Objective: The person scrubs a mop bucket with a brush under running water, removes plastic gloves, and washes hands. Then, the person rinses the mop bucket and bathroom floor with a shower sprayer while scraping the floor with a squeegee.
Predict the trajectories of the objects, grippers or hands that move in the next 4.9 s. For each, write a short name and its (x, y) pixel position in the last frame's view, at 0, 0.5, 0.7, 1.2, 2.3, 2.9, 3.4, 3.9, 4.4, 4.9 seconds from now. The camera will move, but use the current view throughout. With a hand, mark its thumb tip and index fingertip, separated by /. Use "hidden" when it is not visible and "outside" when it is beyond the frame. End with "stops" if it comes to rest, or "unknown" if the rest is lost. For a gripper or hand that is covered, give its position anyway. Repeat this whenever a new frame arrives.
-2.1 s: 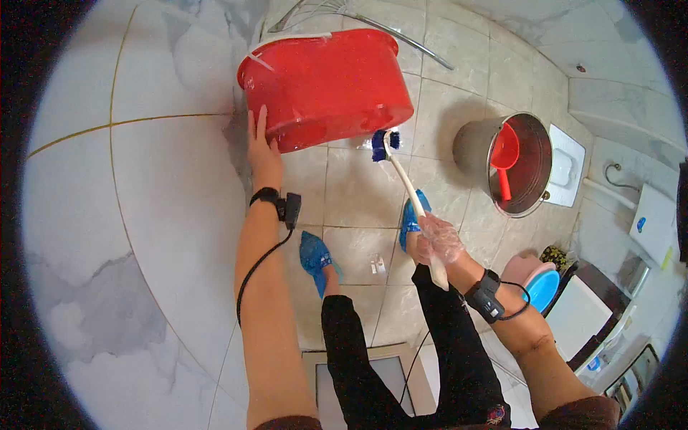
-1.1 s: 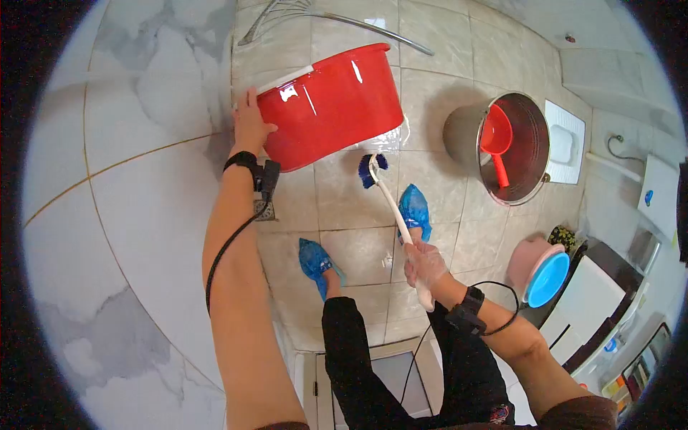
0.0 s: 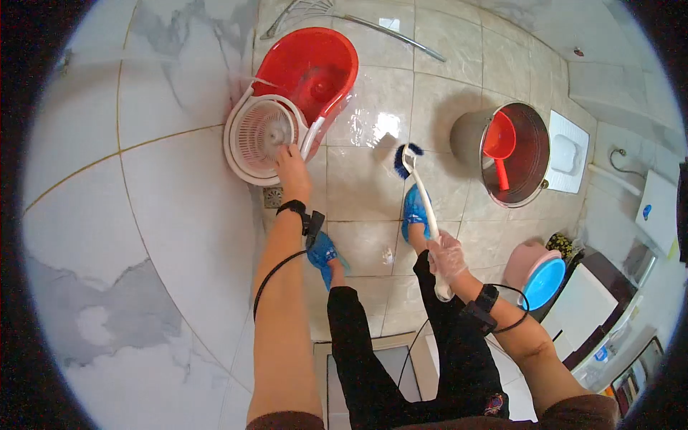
red mop bucket with white spinner basket: (292, 105) (304, 118) (302, 118) (300, 117) (304, 117) (302, 117) (302, 116) (307, 123) (326, 133) (327, 132)
white long-handled brush with blue bristles: (428, 213) (398, 149) (373, 132) (331, 109) (340, 106) (325, 114) (354, 95) (359, 112) (382, 140) (353, 157)
left hand: (297, 161)/(296, 149) (319, 185)/(313, 169) (308, 192)/(288, 173) (308, 186)/(258, 180) (306, 186)/(257, 179) (308, 186)/(259, 182) (306, 185)/(260, 180) (265, 180)/(265, 182) (269, 182)/(261, 174) (267, 180)/(260, 181)
right hand: (429, 240)/(428, 235) (422, 217)/(422, 198) (401, 181)/(399, 160) (332, 127)/(339, 124) (357, 131)/(363, 124) (351, 130)/(349, 131) (381, 117)/(381, 110) (375, 141)/(377, 137) (403, 177)/(409, 167) (381, 189)/(377, 176)

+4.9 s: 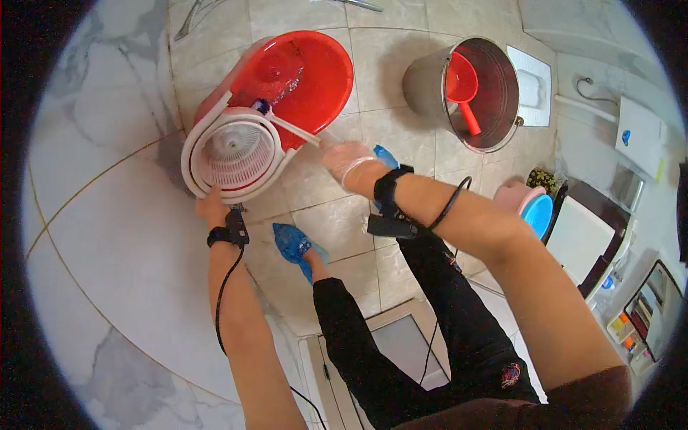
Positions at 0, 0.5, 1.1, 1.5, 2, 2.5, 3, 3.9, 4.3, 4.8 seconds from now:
red mop bucket with white spinner basket: (267, 113) (266, 115) (249, 105) (257, 108) (263, 114) (269, 115) (254, 123) (241, 116) (240, 117) (234, 120)
white long-handled brush with blue bristles: (297, 131) (309, 126) (277, 104) (286, 114) (298, 124) (337, 95) (319, 130) (289, 126) (273, 95) (216, 122)
left hand: (214, 184)/(209, 186) (215, 186)/(209, 184) (206, 184)/(201, 179) (208, 181)/(205, 185) (209, 180)/(204, 176) (217, 184)/(213, 181) (254, 205)/(258, 204) (252, 197)/(250, 193) (254, 194)/(251, 194) (261, 195)/(259, 195)
right hand: (338, 160)/(330, 145) (335, 159)/(333, 147) (301, 114)/(306, 113) (311, 134)/(313, 133) (330, 138)/(327, 131) (377, 112)/(370, 102) (378, 169)/(360, 140) (348, 159)/(331, 136) (301, 130)/(295, 111) (237, 150)/(215, 123)

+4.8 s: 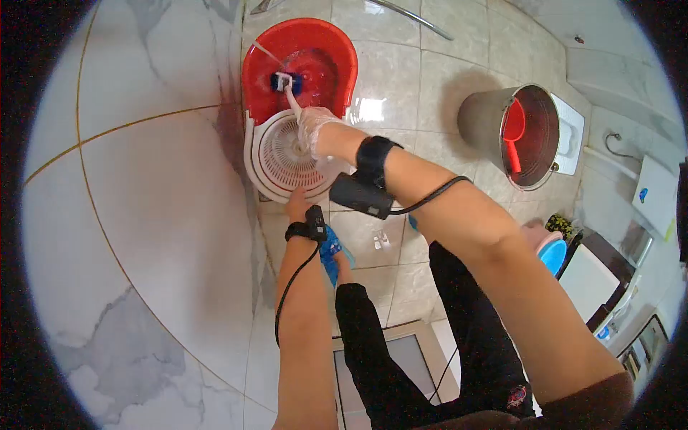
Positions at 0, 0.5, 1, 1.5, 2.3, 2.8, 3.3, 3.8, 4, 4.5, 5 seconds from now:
red mop bucket with white spinner basket: (297, 110) (298, 110) (300, 107) (300, 108) (303, 93) (312, 46) (299, 24) (303, 25) (306, 18) stops
white long-handled brush with blue bristles: (295, 105) (308, 78) (336, 89) (313, 100) (364, 130) (311, 135) (286, 100) (292, 71) (327, 88) (363, 57) (304, 75)
left hand: (308, 190)/(306, 189) (310, 198)/(303, 191) (311, 195)/(307, 189) (312, 199)/(303, 187) (308, 189)/(294, 168) (284, 118)/(271, 113) (264, 101)/(240, 90) (266, 118)/(245, 98) (259, 136)/(232, 112) (236, 237)/(203, 201) (241, 205)/(228, 184)
right hand: (310, 139)/(292, 107) (333, 91)/(328, 91) (344, 125)/(342, 117) (339, 97)/(333, 96) (415, 199)/(406, 162) (358, 181)/(350, 160) (315, 149)/(311, 136) (335, 126)/(322, 114) (367, 118)/(357, 106) (410, 113)/(398, 102) (328, 117)/(329, 116)

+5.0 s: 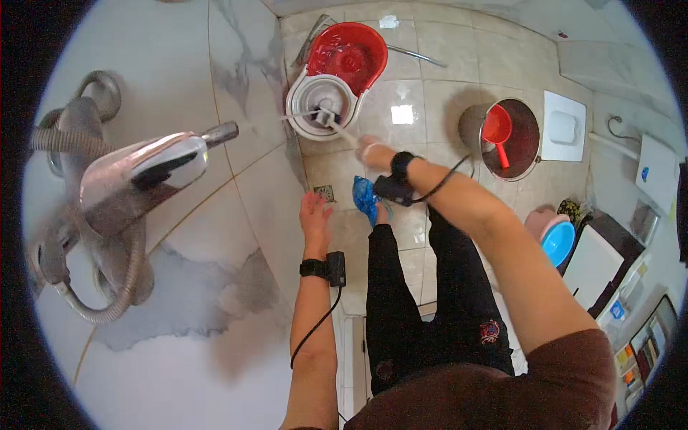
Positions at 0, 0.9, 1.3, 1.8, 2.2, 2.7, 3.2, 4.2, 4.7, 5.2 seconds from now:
red mop bucket with white spinner basket: (337, 81) (337, 81) (337, 81) (337, 80) (338, 79) (336, 81) (336, 80) (326, 111) (348, 116) (378, 97)
white long-handled brush with blue bristles: (344, 133) (348, 136) (351, 114) (342, 129) (350, 113) (360, 149) (404, 104) (478, 114) (487, 123) (502, 111)
left hand: (322, 201)/(311, 191) (315, 186)/(306, 178) (325, 184)/(317, 174) (330, 146)/(320, 128) (335, 156)/(332, 134) (331, 158)/(329, 142) (329, 133)/(331, 123) (292, 138)/(291, 136) (311, 154)/(314, 140) (338, 141)/(340, 122)
right hand: (359, 155)/(360, 153) (368, 160)/(367, 155) (369, 140)/(368, 141) (353, 158)/(349, 149) (379, 150)/(377, 136) (384, 185)/(383, 168) (425, 154)/(427, 141) (486, 172)/(487, 158) (487, 180)/(490, 167) (501, 169)/(501, 156)

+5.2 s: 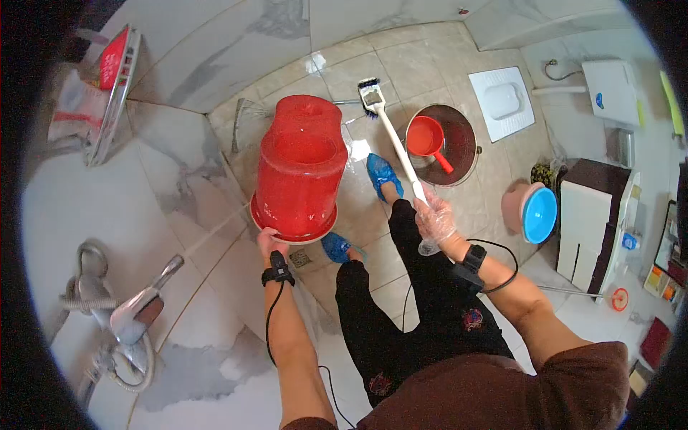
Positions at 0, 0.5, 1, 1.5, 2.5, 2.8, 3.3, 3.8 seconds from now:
red mop bucket with white spinner basket: (300, 172) (343, 90) (400, 70) stops
white long-handled brush with blue bristles: (399, 147) (408, 158) (396, 146) (375, 139) (236, 218) (227, 218) (253, 226) (260, 228)
left hand: (276, 230)/(273, 212) (351, 92)/(340, 82) (387, 86)/(389, 82) (330, 114)/(326, 109) (213, 247)/(222, 235) (208, 247)/(213, 235) (227, 216)/(233, 213) (220, 213)/(225, 225)
right hand: (415, 203)/(414, 189) (421, 182)/(416, 179) (409, 167)/(405, 165) (396, 160)/(390, 161) (231, 240)/(233, 238) (218, 242)/(219, 237) (290, 252)/(292, 248) (311, 230)/(311, 227)

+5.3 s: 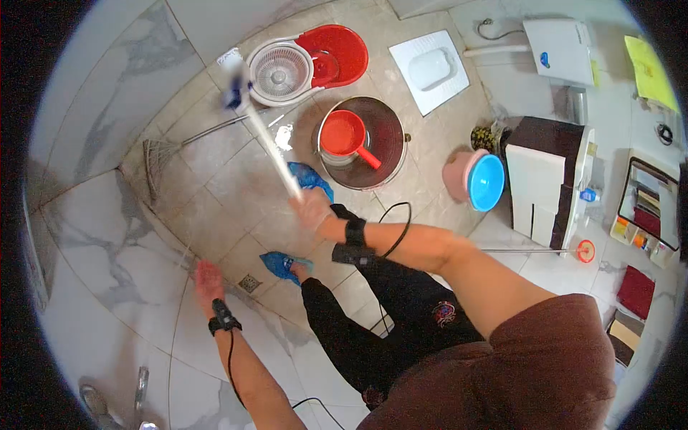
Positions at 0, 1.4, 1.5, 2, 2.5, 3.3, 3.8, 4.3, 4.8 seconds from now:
white long-handled brush with blue bristles: (269, 147) (332, 87) stops
clear plastic glove: hidden (370, 149) (371, 159) (362, 254) (327, 303) (428, 307) (552, 232) (554, 211) (550, 157)
left hand: (195, 270)/(199, 261) (325, 147)/(325, 151) (325, 162)/(326, 168) (390, 271)/(377, 266) (332, 318)/(332, 322) (393, 296)/(393, 305) (563, 233)/(557, 221) (547, 214)/(546, 209) (548, 154)/(548, 152)
right hand: (295, 210)/(296, 207) (367, 115)/(332, 131) (368, 121)/(334, 140) (319, 260)/(304, 247) (289, 308)/(292, 315) (462, 309)/(453, 311) (549, 227)/(544, 226) (567, 204)/(558, 207) (553, 167)/(552, 155)

